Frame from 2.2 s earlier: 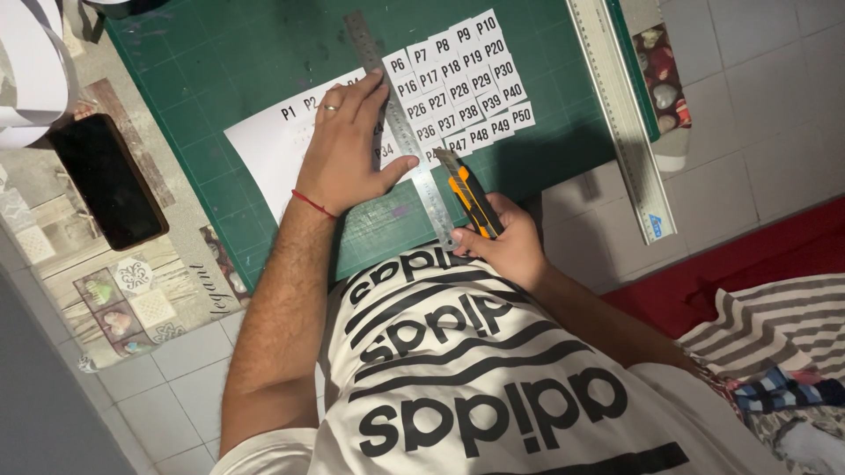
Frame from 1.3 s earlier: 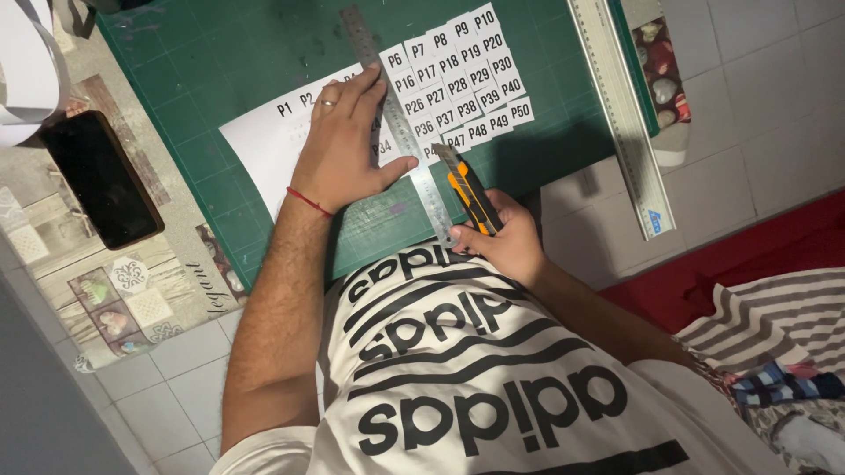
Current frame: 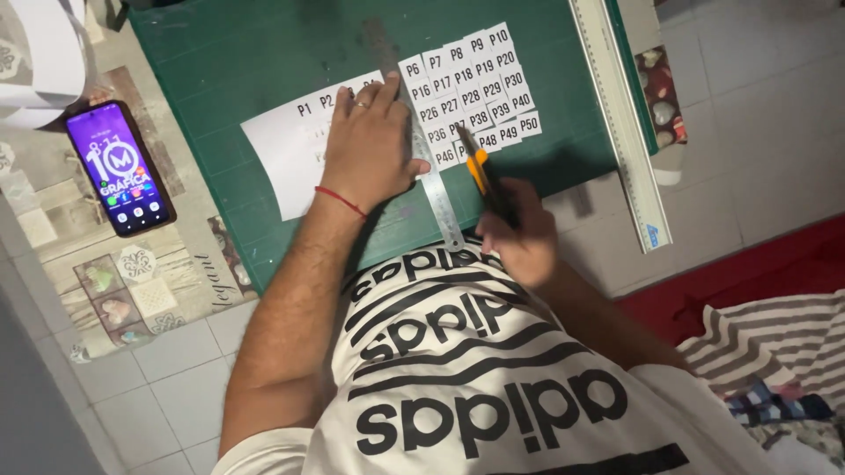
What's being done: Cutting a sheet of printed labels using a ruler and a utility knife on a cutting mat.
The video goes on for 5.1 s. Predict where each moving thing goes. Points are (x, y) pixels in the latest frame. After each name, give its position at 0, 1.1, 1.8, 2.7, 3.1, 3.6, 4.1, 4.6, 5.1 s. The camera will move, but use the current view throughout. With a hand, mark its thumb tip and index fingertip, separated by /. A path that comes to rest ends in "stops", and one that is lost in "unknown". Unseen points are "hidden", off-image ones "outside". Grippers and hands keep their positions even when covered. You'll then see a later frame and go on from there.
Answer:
orange and black utility knife: (488, 178) (427, 104) (425, 112) (442, 156) (449, 176) (457, 199) (467, 225) (476, 214) (468, 213)
left hand: (430, 170)/(406, 107) (438, 165)/(406, 99) (428, 166)/(408, 98) (430, 168)/(403, 109) (416, 156)/(407, 129) (416, 155)/(405, 139) (414, 157)/(406, 119) (426, 160)/(401, 97) (421, 177)/(402, 108)
right hand: (485, 218)/(494, 188) (436, 132)/(428, 85) (432, 145)/(427, 95) (456, 185)/(448, 138) (458, 207)/(453, 157) (466, 236)/(466, 183) (477, 258)/(468, 216) (478, 231)/(485, 210) (462, 238)/(470, 218)

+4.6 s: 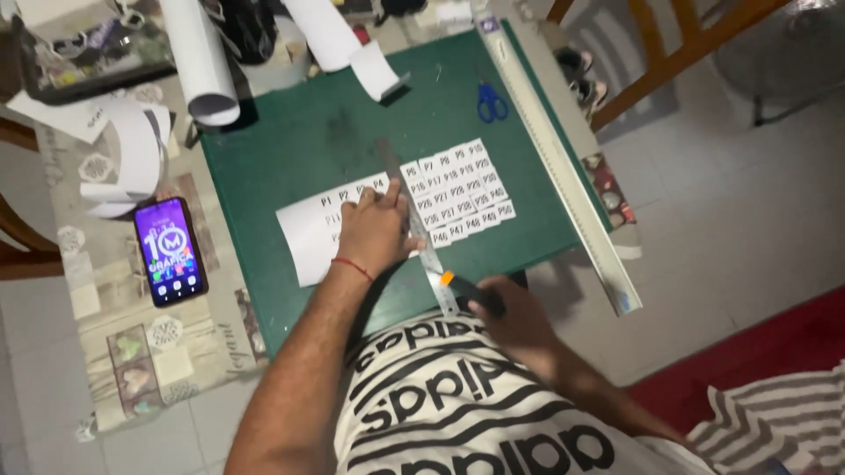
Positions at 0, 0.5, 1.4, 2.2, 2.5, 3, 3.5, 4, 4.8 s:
short steel ruler: (416, 227) (421, 234) (404, 249) (404, 246) (404, 245) (405, 244) stops
orange and black utility knife: (467, 292) (460, 291) (446, 297) (450, 298) (449, 297) (449, 290) (451, 291) (453, 292) (460, 280)
left hand: (423, 246)/(403, 199) (420, 258)/(404, 207) (411, 255)/(389, 199) (410, 253)/(389, 200) (409, 254)/(388, 201) (411, 255)/(388, 200) (411, 255)/(388, 200) (412, 253)/(388, 199) (413, 263)/(390, 200)
right hand: (470, 306)/(475, 289) (457, 313)/(462, 295) (442, 322)/(450, 304) (444, 322)/(450, 304) (442, 318)/(449, 311) (441, 322)/(447, 309) (441, 323)/(445, 308) (438, 325)/(442, 309) (440, 315)/(449, 302)

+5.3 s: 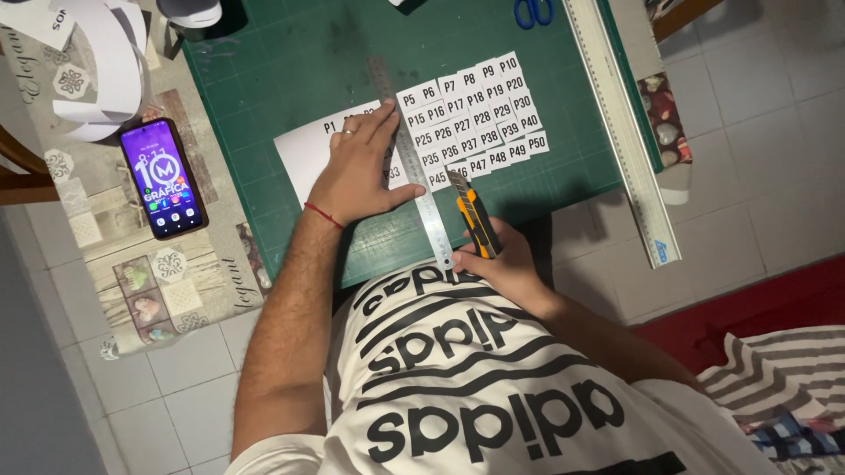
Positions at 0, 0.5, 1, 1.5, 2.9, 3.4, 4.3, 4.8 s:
orange and black utility knife: (475, 216) (477, 213) (434, 138) (419, 122) (428, 163) (434, 181) (449, 216) (455, 236)
left hand: (424, 196)/(398, 117) (424, 195)/(399, 136) stops
right hand: (452, 258)/(464, 237) (464, 241)/(469, 237) (443, 170)/(439, 121) (429, 149)/(423, 109) (436, 194)/(430, 148) (440, 209)/(433, 166) (454, 246)/(453, 198) (464, 271)/(457, 218)

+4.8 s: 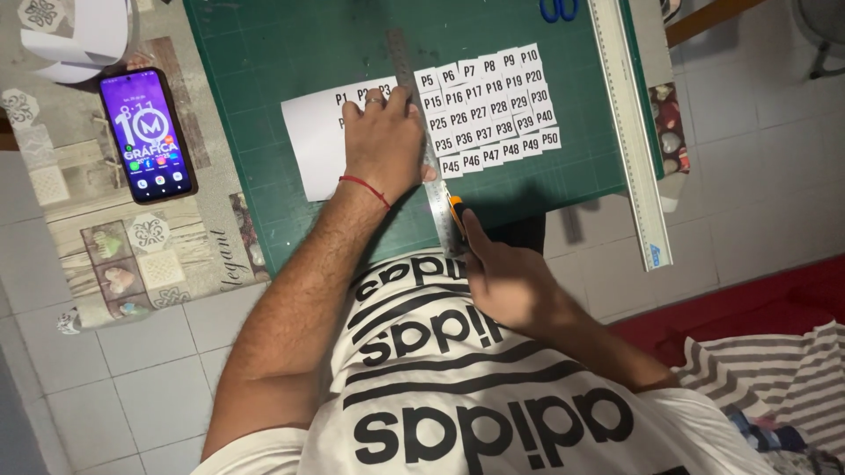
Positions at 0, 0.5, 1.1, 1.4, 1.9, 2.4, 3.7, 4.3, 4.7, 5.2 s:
short steel ruler: (426, 142) (425, 144) (426, 146) (420, 152) (404, 156) (402, 154) stops
orange and black utility knife: (466, 227) (490, 215) (472, 225) (468, 215) (454, 219) (455, 216) (458, 214) (458, 213) (469, 196) (421, 114)
left hand: (432, 179)/(410, 117) (436, 178)/(414, 107) (429, 178)/(405, 104) (435, 177)/(414, 109) (415, 182)/(392, 112) (414, 176)/(391, 106) (414, 184)/(390, 108) (410, 186)/(390, 103) (410, 186)/(393, 115) (412, 185)/(388, 117)
right hand: (472, 263)/(469, 209) (487, 245)/(501, 222) (453, 248)/(471, 234) (447, 256)/(456, 243) (444, 256)/(452, 243) (439, 255)/(449, 242) (442, 262)/(451, 238) (437, 259)/(452, 240) (473, 225)/(470, 208) (432, 146)/(429, 98)

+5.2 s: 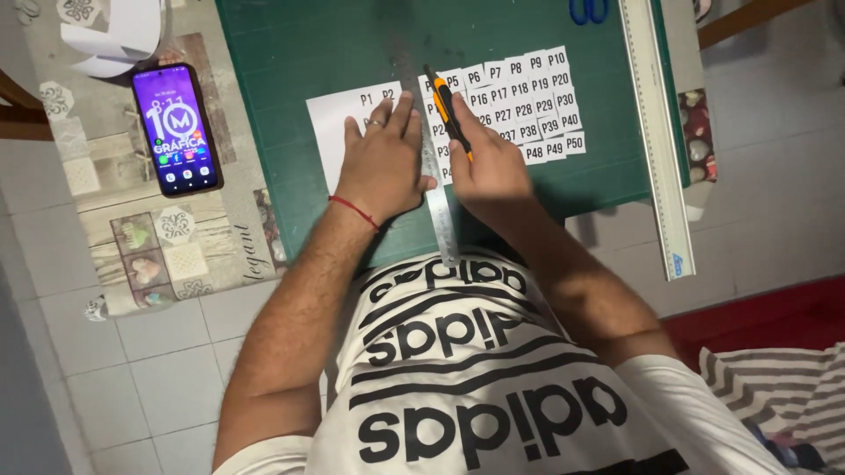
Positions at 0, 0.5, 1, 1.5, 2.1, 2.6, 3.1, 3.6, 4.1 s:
short steel ruler: (425, 149) (426, 150) (428, 150) (429, 148) (429, 148) (427, 148) (428, 147) (422, 152) (408, 159)
orange and black utility knife: (449, 113) (440, 117) (441, 137) (448, 169) (460, 201) (467, 229) (489, 216) (479, 249) (458, 251)
left hand: (436, 184)/(414, 116) (439, 182)/(417, 116) (436, 180)/(418, 113) (435, 182)/(419, 116) (433, 185)/(415, 120) (432, 184)/(413, 120) (434, 179)/(411, 102) (428, 185)/(406, 111) (415, 196)/(395, 116)
right hand: (459, 146)/(458, 98) (448, 147)/(444, 103) (449, 172)/(444, 123) (450, 201)/(453, 157) (462, 240)/(462, 188) (475, 275)/(471, 217) (499, 253)/(497, 203) (472, 257)/(485, 248) (451, 264)/(465, 263)

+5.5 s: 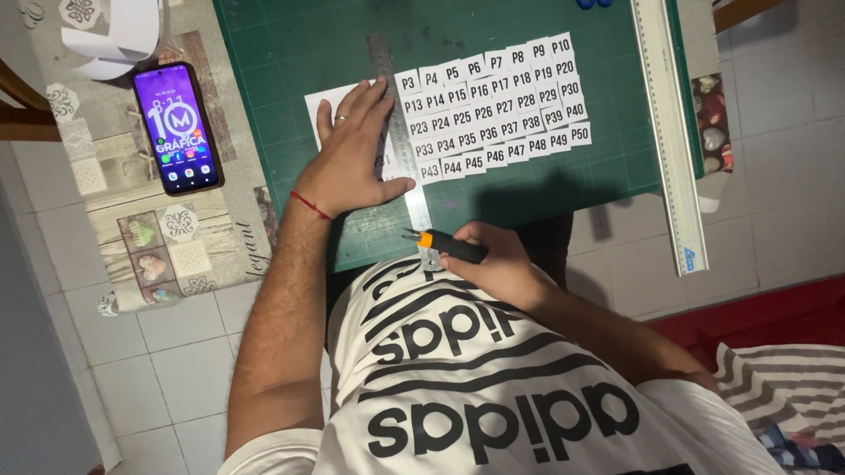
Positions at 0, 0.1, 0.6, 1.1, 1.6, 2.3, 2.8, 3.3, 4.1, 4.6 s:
orange and black utility knife: (449, 245) (449, 246) (449, 244) (448, 244) (468, 171) (417, 110) (417, 115) (419, 138) (432, 188) (441, 215)
left hand: (410, 191)/(391, 94) (409, 190)/(390, 94) (409, 189)/(391, 100) (410, 191)/(389, 108) (410, 189)/(390, 108) (405, 188)/(400, 139) (407, 187)/(397, 155) stops
right hand: (441, 263)/(454, 257) (441, 261)/(455, 256) (440, 262)/(452, 254) (440, 260)/(455, 256) (462, 210)/(473, 165) (426, 137)/(421, 93) (421, 141)/(417, 99) (426, 169)/(419, 124) (436, 219)/(433, 173) (444, 248)/(443, 198)

